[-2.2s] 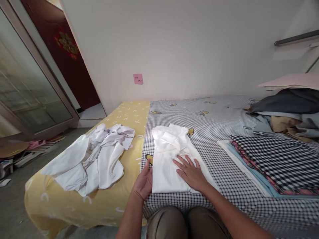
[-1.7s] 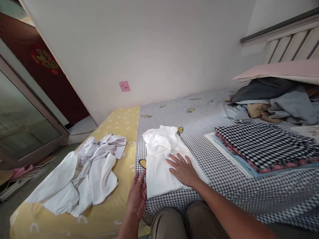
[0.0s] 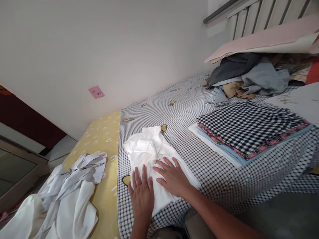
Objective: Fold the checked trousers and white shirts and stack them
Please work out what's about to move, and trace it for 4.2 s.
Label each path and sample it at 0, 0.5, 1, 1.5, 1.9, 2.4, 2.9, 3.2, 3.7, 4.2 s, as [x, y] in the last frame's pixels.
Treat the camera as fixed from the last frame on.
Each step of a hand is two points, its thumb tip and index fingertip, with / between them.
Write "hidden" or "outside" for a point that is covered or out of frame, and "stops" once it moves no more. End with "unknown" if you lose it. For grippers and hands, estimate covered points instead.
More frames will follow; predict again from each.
right hand: [156, 178]/[153, 168] [158, 179]/[154, 169] [158, 179]/[154, 169] [158, 178]/[154, 168] [158, 178]/[155, 169] [159, 178]/[155, 169] [167, 162]/[160, 153] [171, 170]/[166, 162] [192, 178]/[183, 159] [193, 179]/[179, 169]

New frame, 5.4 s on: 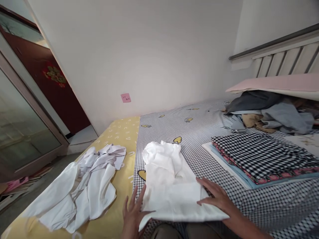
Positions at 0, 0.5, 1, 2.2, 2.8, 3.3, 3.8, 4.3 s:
white button-up shirt: [170, 182] [173, 193] [172, 186] [170, 182] stops
left hand: [151, 213]/[153, 202] [141, 194]/[145, 197] unknown
right hand: [204, 207]/[199, 203] [201, 188]/[202, 198] [181, 160]/[185, 168] [159, 183]/[156, 174] [160, 182]/[158, 173] [158, 182]/[157, 173] stops

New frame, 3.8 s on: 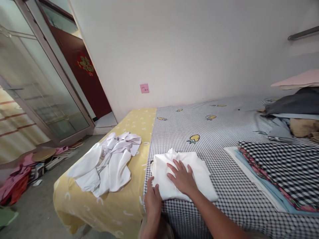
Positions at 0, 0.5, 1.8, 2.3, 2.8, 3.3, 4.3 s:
left hand: [156, 184]/[153, 179] [161, 168]/[160, 160] [176, 169]/[169, 160] [176, 169]/[169, 161] [175, 170]/[168, 161] [175, 169]/[168, 161] [155, 196]/[161, 190]
right hand: [168, 173]/[168, 164] [168, 173]/[167, 163] [215, 165]/[208, 164] [213, 166]/[207, 165] [212, 166]/[207, 165] [212, 166]/[206, 165] [178, 204]/[172, 178]

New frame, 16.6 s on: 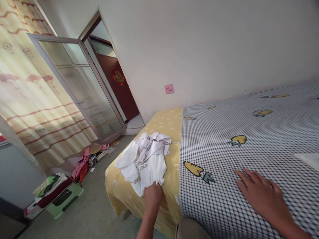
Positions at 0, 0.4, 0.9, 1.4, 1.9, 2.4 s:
white long-sleeved shirt: [151, 172] [152, 174] [171, 183] [199, 202] [194, 205] [196, 208]
left hand: [157, 183]/[157, 186] [158, 187]/[159, 191] [193, 199]/[198, 205] outside [177, 226]/[169, 218] [178, 204]/[178, 204]
right hand: [238, 183]/[237, 172] [239, 182]/[237, 172] [239, 181]/[238, 172] [241, 179]/[239, 172] [242, 180]/[240, 173] outside/[242, 225]

